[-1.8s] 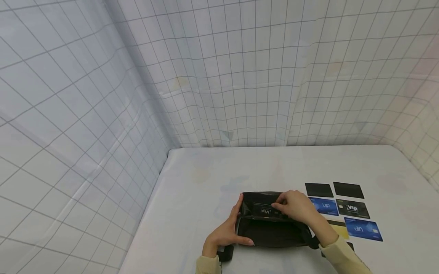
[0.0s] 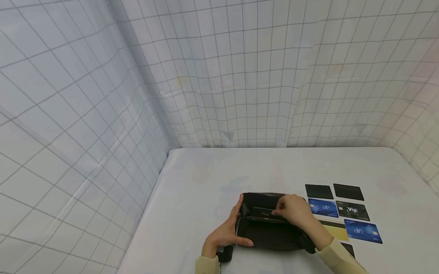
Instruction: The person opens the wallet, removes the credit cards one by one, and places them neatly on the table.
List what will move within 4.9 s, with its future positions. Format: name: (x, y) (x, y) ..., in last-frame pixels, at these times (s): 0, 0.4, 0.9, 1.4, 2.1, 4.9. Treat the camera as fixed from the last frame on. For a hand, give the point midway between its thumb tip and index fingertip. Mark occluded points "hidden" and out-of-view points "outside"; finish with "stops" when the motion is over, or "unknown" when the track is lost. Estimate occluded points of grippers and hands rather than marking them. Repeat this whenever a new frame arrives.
right hand: (268, 213) (268, 213) (268, 213) (269, 211) (272, 202) unknown

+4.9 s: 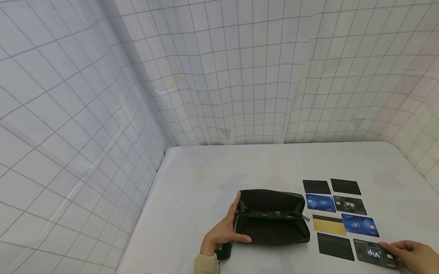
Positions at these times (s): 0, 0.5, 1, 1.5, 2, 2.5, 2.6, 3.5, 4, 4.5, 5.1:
olive brown zip wallet: (272, 217) (272, 217) (272, 217) (272, 217) (272, 217) (272, 217) (272, 217) (271, 210) (272, 207) (272, 210) (273, 211)

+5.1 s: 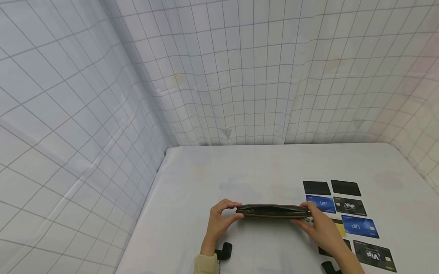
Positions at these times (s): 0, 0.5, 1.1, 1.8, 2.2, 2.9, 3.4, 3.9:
olive brown zip wallet: (272, 212) (272, 212) (270, 210) (265, 204) stops

